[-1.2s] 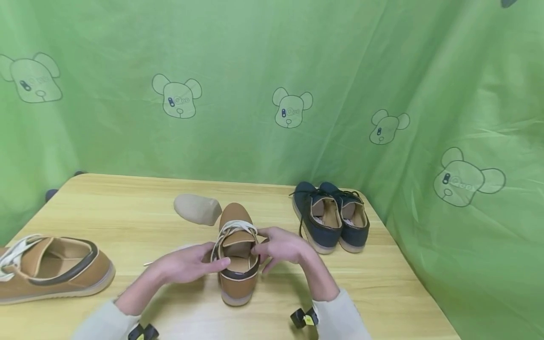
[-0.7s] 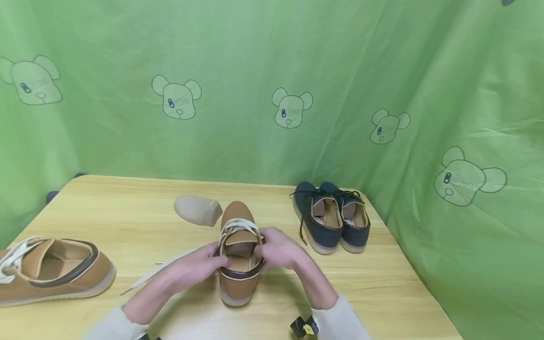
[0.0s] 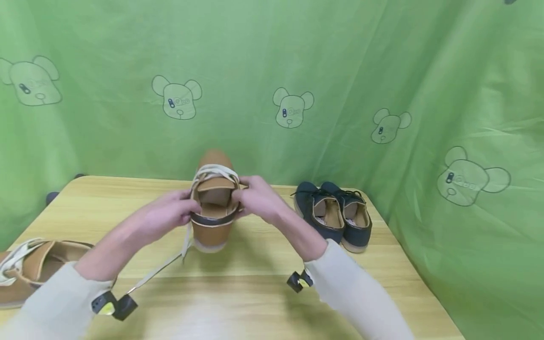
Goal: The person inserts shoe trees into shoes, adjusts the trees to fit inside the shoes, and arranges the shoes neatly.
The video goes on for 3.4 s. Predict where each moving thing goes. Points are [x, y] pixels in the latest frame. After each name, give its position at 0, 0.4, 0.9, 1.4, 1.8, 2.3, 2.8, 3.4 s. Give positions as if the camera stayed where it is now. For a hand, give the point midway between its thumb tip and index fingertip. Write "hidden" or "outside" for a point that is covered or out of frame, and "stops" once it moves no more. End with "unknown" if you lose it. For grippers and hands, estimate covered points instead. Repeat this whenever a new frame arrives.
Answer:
brown shoe with white laces: [214, 201] [174, 181] [155, 193] [151, 211] [154, 213] [164, 209] stops
left hand: [220, 207] [182, 185] [158, 193] [153, 207] [158, 209] [164, 200] [167, 196] [169, 198]
right hand: [244, 191] [208, 169] [187, 179] [180, 198] [185, 197] [191, 197] [195, 200] [196, 201]

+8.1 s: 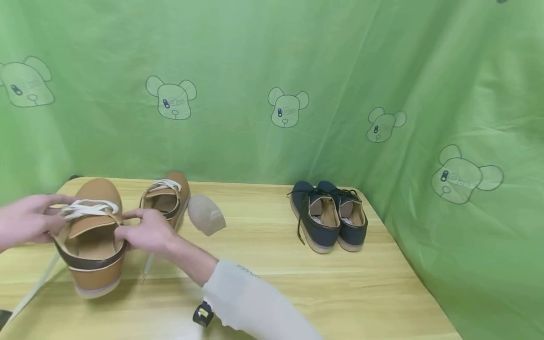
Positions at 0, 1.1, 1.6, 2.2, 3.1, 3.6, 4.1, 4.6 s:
brown shoe with white laces: [94, 238] [221, 213] [250, 237] [251, 247] [248, 243] stops
left hand: [89, 212] [221, 191] [250, 211] [253, 223] [252, 218] stops
right hand: [132, 225] [251, 201] [278, 217] [278, 227] [273, 226] [270, 229] [267, 236] [264, 237]

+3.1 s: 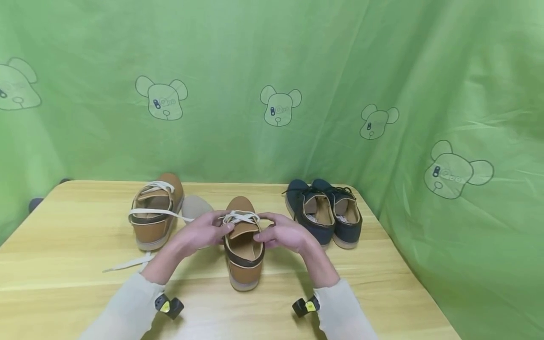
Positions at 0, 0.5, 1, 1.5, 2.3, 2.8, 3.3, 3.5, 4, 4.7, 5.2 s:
beige shoe tree insert: [196, 208] [196, 208] [196, 208] [196, 208] [196, 208] [196, 208] [208, 224] [209, 222] [203, 206] [209, 207] [210, 207]
left hand: [246, 218] [244, 216] [244, 217] [245, 218] [236, 204] [226, 198] [227, 204] [227, 201] [220, 206] [225, 210] [226, 210]
right hand: [268, 225] [264, 229] [262, 236] stops

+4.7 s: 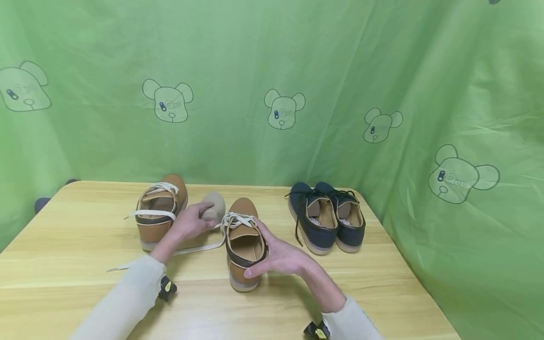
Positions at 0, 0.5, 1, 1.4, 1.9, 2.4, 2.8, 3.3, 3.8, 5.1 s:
beige shoe tree insert: [212, 208] [214, 209] [215, 209] [217, 206] [218, 204] [221, 204] [218, 206] [229, 227] [233, 243] [236, 253]
left hand: [228, 211] [229, 211] [225, 211] [224, 208] [223, 206] [224, 204] [223, 203] [228, 218] [226, 230] [236, 232]

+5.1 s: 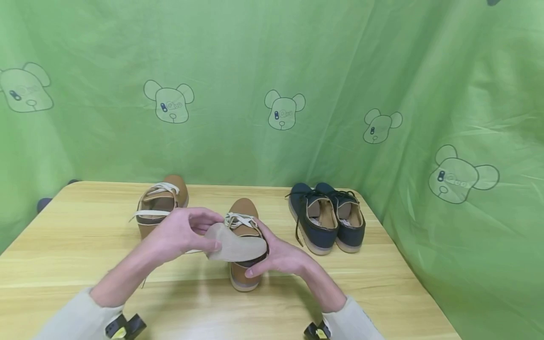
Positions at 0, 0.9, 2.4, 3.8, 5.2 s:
beige shoe tree insert: [235, 245] [238, 246] [247, 246] stops
left hand: [236, 232] [246, 235] [265, 242] [263, 239] [252, 232]

